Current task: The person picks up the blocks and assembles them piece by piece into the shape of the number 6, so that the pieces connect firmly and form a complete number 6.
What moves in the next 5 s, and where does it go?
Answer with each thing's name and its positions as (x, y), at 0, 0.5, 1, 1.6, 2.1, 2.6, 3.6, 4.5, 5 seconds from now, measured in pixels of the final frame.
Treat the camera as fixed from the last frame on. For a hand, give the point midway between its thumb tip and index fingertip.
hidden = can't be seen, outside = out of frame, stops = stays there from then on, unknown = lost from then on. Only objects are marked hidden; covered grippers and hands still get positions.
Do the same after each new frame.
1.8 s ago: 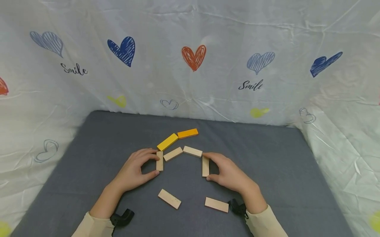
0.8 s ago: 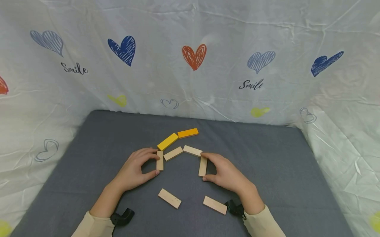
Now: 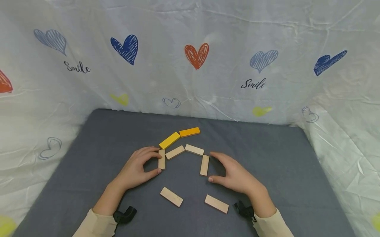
plain wooden block: (217, 204) (217, 204) (217, 204) (217, 204) (216, 203) (216, 203) (203, 188) (190, 179) (190, 179)
right hand: (208, 166) (213, 180) (214, 194) (215, 200) (214, 202) (213, 202) (202, 185) (190, 176) (189, 176)

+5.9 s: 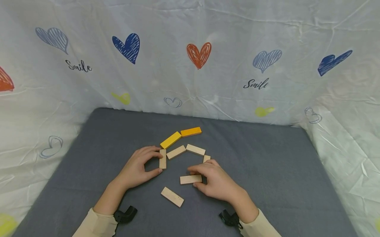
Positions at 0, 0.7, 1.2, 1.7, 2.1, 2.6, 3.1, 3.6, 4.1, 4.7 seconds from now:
plain wooden block: (173, 197) (173, 197) (173, 197) (172, 196) (171, 197) (170, 197) (170, 197) (169, 192) (167, 181) (168, 177)
right hand: (189, 178) (178, 184) (168, 192) (166, 197) (165, 197) (163, 197) (163, 196) (163, 191) (161, 179) (163, 174)

